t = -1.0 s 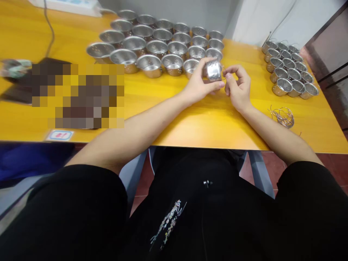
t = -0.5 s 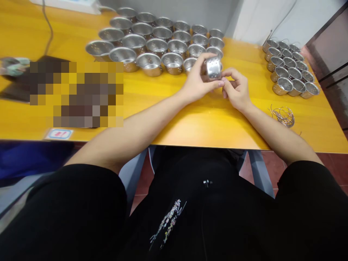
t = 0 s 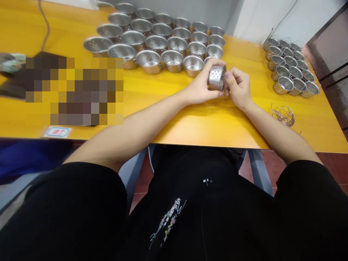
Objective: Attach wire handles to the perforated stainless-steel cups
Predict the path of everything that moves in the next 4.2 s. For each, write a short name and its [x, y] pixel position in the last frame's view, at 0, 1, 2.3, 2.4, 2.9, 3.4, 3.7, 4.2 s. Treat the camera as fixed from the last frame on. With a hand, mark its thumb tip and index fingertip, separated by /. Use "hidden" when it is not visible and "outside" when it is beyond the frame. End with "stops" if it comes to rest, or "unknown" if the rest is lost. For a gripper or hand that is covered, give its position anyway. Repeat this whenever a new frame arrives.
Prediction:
left hand: [224, 98]/[223, 67] [220, 79]/[219, 69] [218, 82]/[219, 68] [218, 81]/[218, 68] [218, 72]/[216, 68] [226, 69]/[221, 70] [225, 65]/[220, 70] [224, 68]/[221, 71]
right hand: [226, 71]/[227, 86] [220, 75]/[221, 90] [214, 74]/[218, 91] [215, 74]/[218, 90] [230, 66]/[228, 83] [229, 67]/[227, 80] [226, 71]/[224, 77] [226, 70]/[226, 71]

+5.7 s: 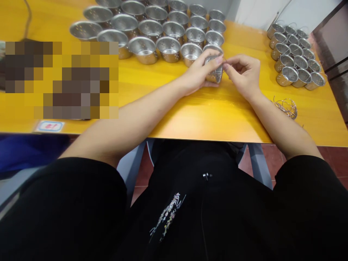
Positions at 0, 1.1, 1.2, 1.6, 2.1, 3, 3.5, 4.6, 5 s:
thin wire handle: [225, 66] [224, 67] [224, 67] [221, 68] [220, 69] [221, 74] stops
left hand: [226, 56]/[221, 60] [228, 67]/[222, 59] [227, 73]/[221, 61] [223, 60]/[215, 57] [223, 62]/[214, 57] [225, 68]/[221, 57] [222, 68]/[220, 59] [224, 72]/[222, 54] [225, 69]/[220, 57]
right hand: [216, 61]/[225, 70] [217, 64]/[222, 72] [216, 65]/[220, 71] [214, 67]/[219, 72] [214, 70]/[217, 74] [221, 70]/[221, 78] stops

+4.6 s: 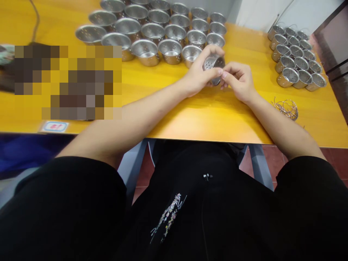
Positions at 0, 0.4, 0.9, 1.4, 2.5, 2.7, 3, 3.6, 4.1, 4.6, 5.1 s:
left hand: [224, 73]/[222, 56] [225, 71]/[220, 58] [225, 74]/[220, 57] [225, 75]/[220, 60] [226, 76]/[219, 63] [226, 75]/[219, 63] [226, 73]/[220, 62] [228, 77]/[221, 62] [230, 82]/[222, 63] stops

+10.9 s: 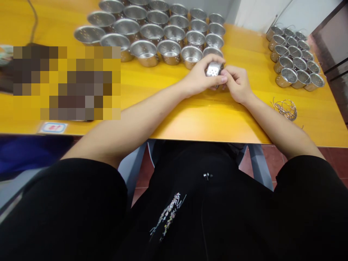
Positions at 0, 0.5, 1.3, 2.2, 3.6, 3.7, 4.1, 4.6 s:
left hand: [234, 82]/[223, 65] [233, 82]/[223, 66] [234, 81]/[222, 65] [231, 82]/[222, 66] [227, 85]/[223, 63] [223, 88]/[223, 63] [219, 88]/[223, 63] [217, 84]/[221, 59]
right hand: [221, 69]/[222, 84] [221, 69]/[223, 85] [221, 68]/[223, 84] [220, 68]/[222, 85] [220, 69]/[222, 85] [221, 68]/[222, 86] [221, 67]/[222, 86] [230, 63]/[226, 82]

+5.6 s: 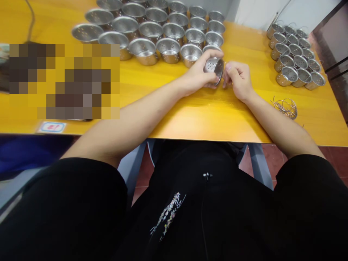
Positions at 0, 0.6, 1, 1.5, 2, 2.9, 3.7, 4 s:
perforated steel cup: [214, 70] [214, 71] [214, 69] [213, 63] [211, 62] stops
left hand: [218, 82]/[221, 58] [218, 82]/[221, 57] [221, 81]/[221, 56] [223, 73]/[222, 51] [224, 72]/[220, 53] [224, 69]/[217, 56] [223, 68]/[217, 55] [223, 72]/[219, 57]
right hand: [227, 61]/[227, 82] [225, 63]/[225, 83] [221, 65]/[225, 86] [222, 65]/[222, 82] [220, 65]/[220, 82] [218, 71]/[216, 86] [214, 75]/[216, 87] [214, 76]/[216, 87]

